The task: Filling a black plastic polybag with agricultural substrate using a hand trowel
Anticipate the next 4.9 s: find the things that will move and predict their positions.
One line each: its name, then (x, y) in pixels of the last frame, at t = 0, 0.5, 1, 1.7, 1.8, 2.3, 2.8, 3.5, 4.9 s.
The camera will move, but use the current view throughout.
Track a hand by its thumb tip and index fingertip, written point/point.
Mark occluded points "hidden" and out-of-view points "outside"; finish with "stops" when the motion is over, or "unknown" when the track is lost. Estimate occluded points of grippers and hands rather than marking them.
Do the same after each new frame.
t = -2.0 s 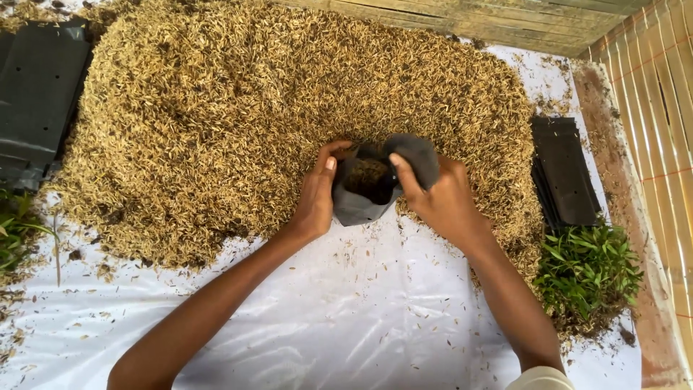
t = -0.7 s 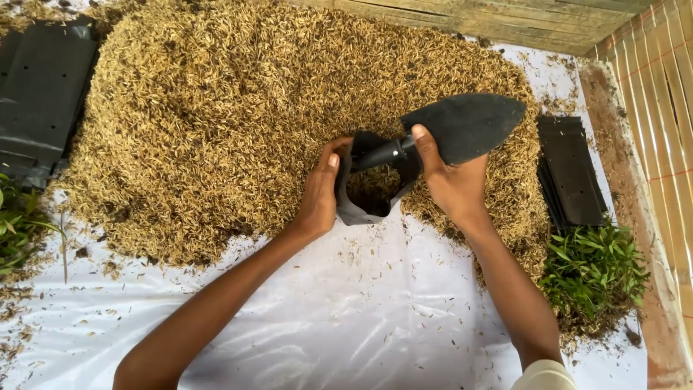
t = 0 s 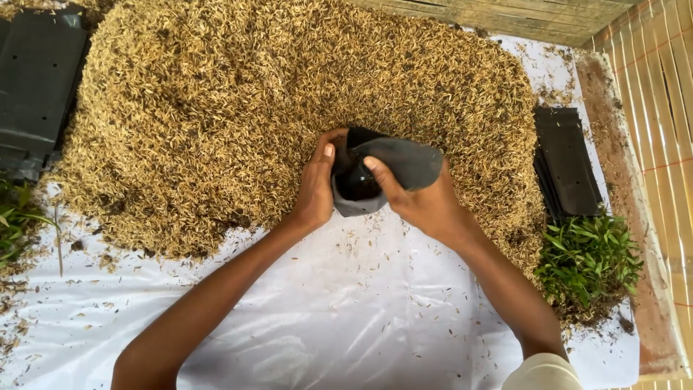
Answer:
black hand trowel: (390, 166) (397, 170) (405, 180) (422, 160) (423, 158) (562, 163) (495, 125) (424, 112) (397, 115)
left hand: (333, 142)/(358, 125) (328, 145)/(354, 129) (327, 144)/(356, 129) (332, 143)/(357, 130) (332, 145)/(356, 130) (326, 146)/(352, 130) (327, 144)/(352, 132) (330, 144)/(355, 132) (326, 144)/(353, 139)
right hand: (374, 162)/(364, 158) (380, 167)/(370, 158) (393, 179)/(379, 177) (408, 157)/(405, 152) (409, 158)/(407, 156) (538, 144)/(582, 136) (474, 122)/(486, 96) (454, 158)/(440, 137) (432, 128)/(420, 121)

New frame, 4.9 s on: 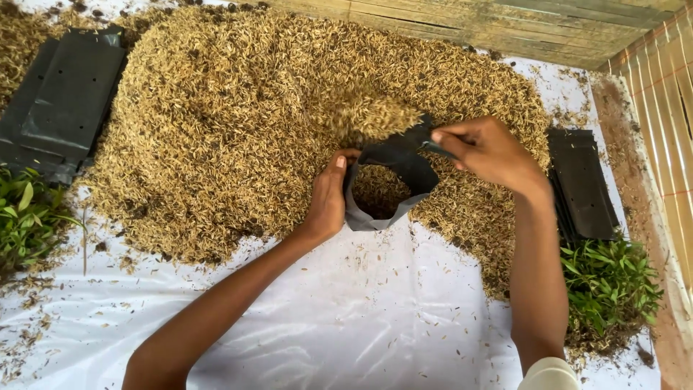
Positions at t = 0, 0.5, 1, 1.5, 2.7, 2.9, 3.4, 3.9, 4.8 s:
black hand trowel: (409, 132) (449, 175) (432, 187) (431, 173) (432, 153) (433, 161) (444, 152) (443, 152) (491, 101)
right hand: (443, 144)/(432, 138) (491, 193)/(476, 172) (465, 199)/(450, 177) (481, 176)/(459, 161) (487, 107)/(464, 118) (482, 111)/(460, 124) (491, 113)/(478, 126) (486, 126)/(471, 130) (585, 71)/(543, 89)

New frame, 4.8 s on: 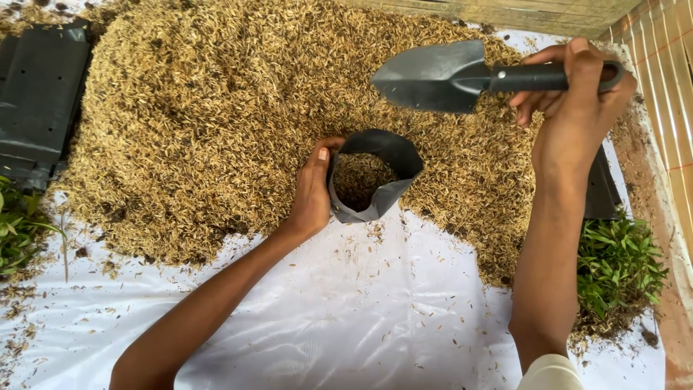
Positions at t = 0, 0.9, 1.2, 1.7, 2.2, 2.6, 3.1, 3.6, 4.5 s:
black hand trowel: (476, 78) (386, 116) (387, 113) (438, 111) (442, 127) (440, 119) (405, 53) (460, 70) (398, 126)
right hand: (577, 40)/(532, 62) (423, 86)/(407, 101) (432, 83)/(412, 94) (503, 65)/(493, 78) (507, 72)/(485, 89) (508, 90)/(485, 87) (473, 70)/(446, 63) (409, 143)/(407, 73) (395, 139)/(396, 139)

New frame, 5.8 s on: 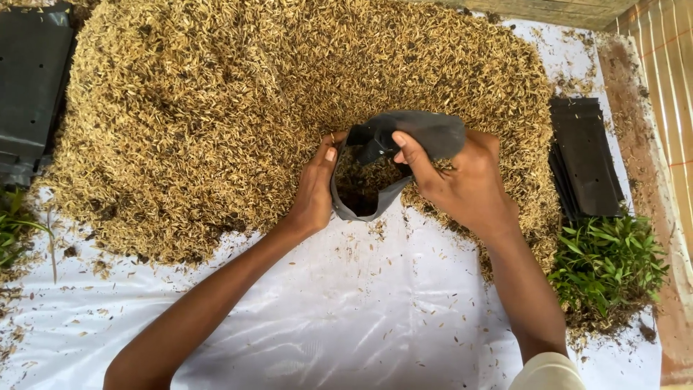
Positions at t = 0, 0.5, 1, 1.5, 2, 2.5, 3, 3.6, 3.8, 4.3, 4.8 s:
black hand trowel: (403, 136) (413, 121) (416, 128) (415, 130) (412, 146) (405, 154) (395, 165) (402, 170) (384, 172) (372, 176) (381, 163)
right hand: (398, 139)/(393, 133) (409, 123)/(401, 128) (416, 132)/(407, 138) (416, 140)/(409, 150) (412, 158)/(411, 168) (409, 165)/(395, 155) (389, 167)/(383, 165) (398, 168)/(392, 174) (377, 167)/(370, 171) (369, 165)/(362, 162) (382, 157)/(369, 148)

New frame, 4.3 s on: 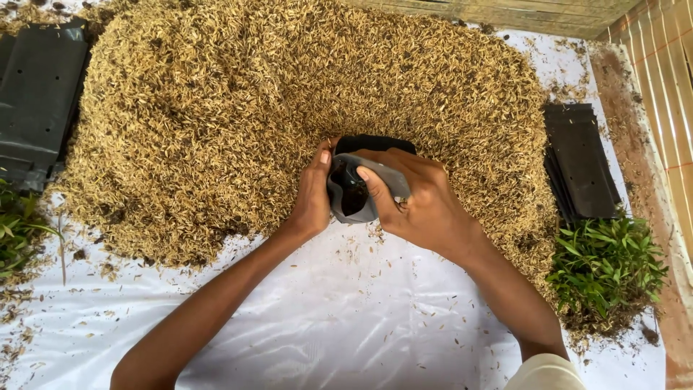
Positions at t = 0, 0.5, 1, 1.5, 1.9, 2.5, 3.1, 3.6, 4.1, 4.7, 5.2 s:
black hand trowel: (364, 179) (372, 166) (386, 148) (408, 127) (410, 125) (413, 135) (410, 148) (399, 161) (396, 171) (376, 186) (364, 183)
right hand: (360, 169)/(354, 166) (373, 161)/(361, 153) (388, 144)/(378, 137) (404, 124)/(390, 128) (411, 125)/(396, 135) (413, 143)/(407, 161) (409, 156)/(422, 187) (400, 169)/(410, 192) (392, 176)/(401, 189) (370, 193)/(389, 212) (365, 185)/(368, 191)

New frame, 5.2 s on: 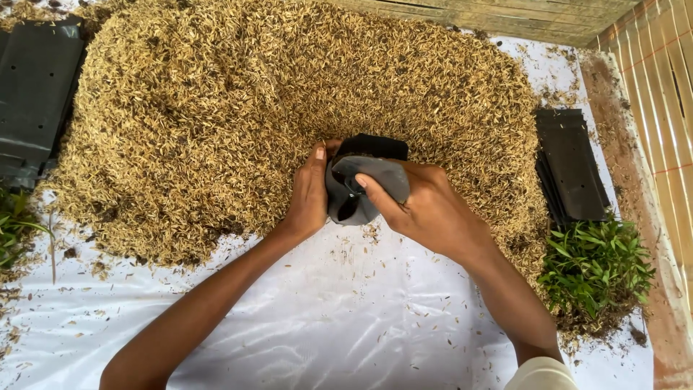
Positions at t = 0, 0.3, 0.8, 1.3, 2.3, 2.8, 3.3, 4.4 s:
black hand trowel: (366, 182) (372, 178) (375, 172) (378, 152) (402, 132) (406, 135) (420, 135) (379, 175)
left hand: (318, 150)/(353, 143) (318, 153)/(352, 146) (320, 154)/(353, 141) (323, 153)/(350, 139) (331, 158)/(357, 142) (335, 160)/(363, 142) (337, 162)/(362, 143) (334, 157)/(360, 140)
right hand: (366, 184)/(369, 190) (370, 183)/(379, 192) (370, 176)/(369, 181) (372, 155)/(368, 153) (398, 132)/(393, 145) (404, 136)/(399, 152) (417, 139)/(416, 161) (376, 174)/(395, 208)

